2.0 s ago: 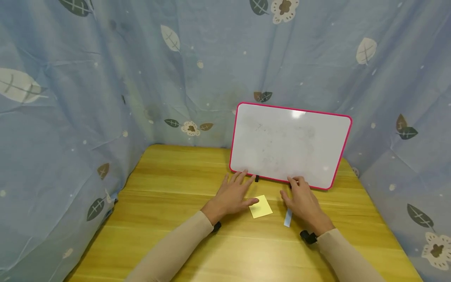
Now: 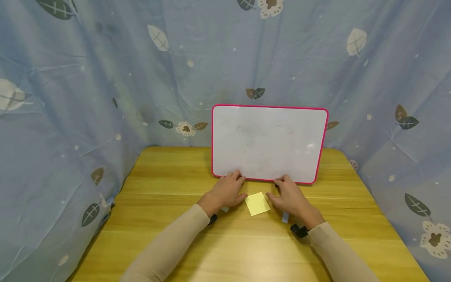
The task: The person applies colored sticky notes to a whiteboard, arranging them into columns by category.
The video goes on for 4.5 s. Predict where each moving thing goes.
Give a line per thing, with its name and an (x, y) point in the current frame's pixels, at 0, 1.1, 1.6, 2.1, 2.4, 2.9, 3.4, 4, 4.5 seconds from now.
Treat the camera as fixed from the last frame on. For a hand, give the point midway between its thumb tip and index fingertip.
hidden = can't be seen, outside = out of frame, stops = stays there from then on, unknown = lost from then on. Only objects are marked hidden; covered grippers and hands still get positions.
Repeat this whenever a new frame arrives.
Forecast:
pink-framed whiteboard on a stand: (268, 144) (247, 149) stops
left hand: (244, 187) (227, 197) (226, 201) (218, 209) (218, 214) (227, 216) stops
right hand: (269, 188) (254, 194) (254, 196) (254, 196) (253, 196) (248, 203) (233, 218) (230, 217) (230, 216)

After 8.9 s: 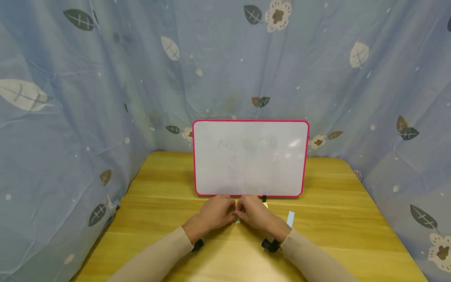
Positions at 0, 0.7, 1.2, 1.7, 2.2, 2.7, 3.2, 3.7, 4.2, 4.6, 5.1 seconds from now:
light green sticky note strip: hidden (237, 203) (236, 203) (237, 203) (237, 203) (237, 201) (238, 197) (239, 178) (236, 155) (231, 145) (226, 138)
left hand: (233, 215) (232, 213) (233, 213) (232, 214) (233, 213) (233, 212) (235, 217) (236, 216) (227, 180) (213, 138) (217, 122)
right hand: (234, 214) (236, 202) (235, 204) (236, 202) (236, 204) (236, 197) (236, 189) (241, 176) (239, 161) (231, 153) (223, 145)

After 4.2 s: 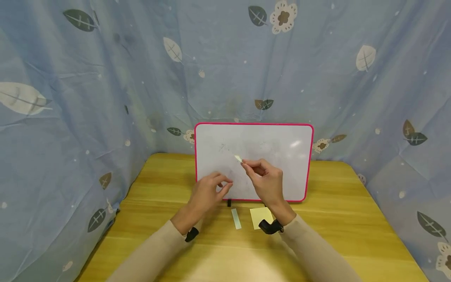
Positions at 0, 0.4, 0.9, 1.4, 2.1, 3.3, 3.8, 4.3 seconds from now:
light green sticky note strip: (239, 159) (234, 149) (229, 142) stops
left hand: (230, 184) (216, 142) (220, 125) (223, 126) (226, 127) (226, 133) (223, 140) (223, 161)
right hand: (242, 166) (234, 157) (226, 149) (224, 148) (223, 152) (228, 170) (230, 178) (235, 188)

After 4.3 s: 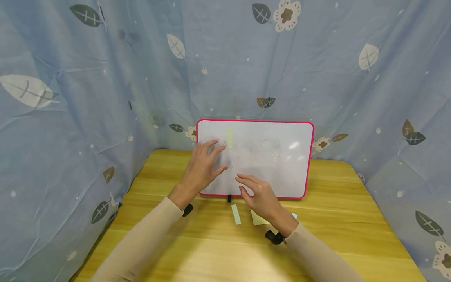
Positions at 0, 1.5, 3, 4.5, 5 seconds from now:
left hand: (224, 157) (230, 216) stops
right hand: (236, 183) (236, 209) (232, 222) (233, 221) (233, 216)

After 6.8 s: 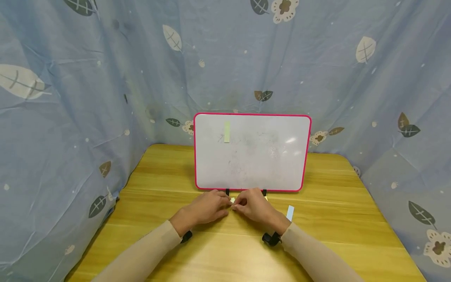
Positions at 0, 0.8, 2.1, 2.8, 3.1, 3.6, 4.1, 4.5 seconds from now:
light green sticky note strip: hidden (234, 207) (237, 195) (241, 182) (238, 174) (234, 162) (233, 160) (232, 158)
left hand: (228, 210) (230, 209) (231, 213) (230, 213) (230, 213) (229, 209) (226, 180) (219, 147)
right hand: (230, 208) (232, 210) (237, 191) (241, 179) (241, 172) (234, 168) (233, 168) (231, 166)

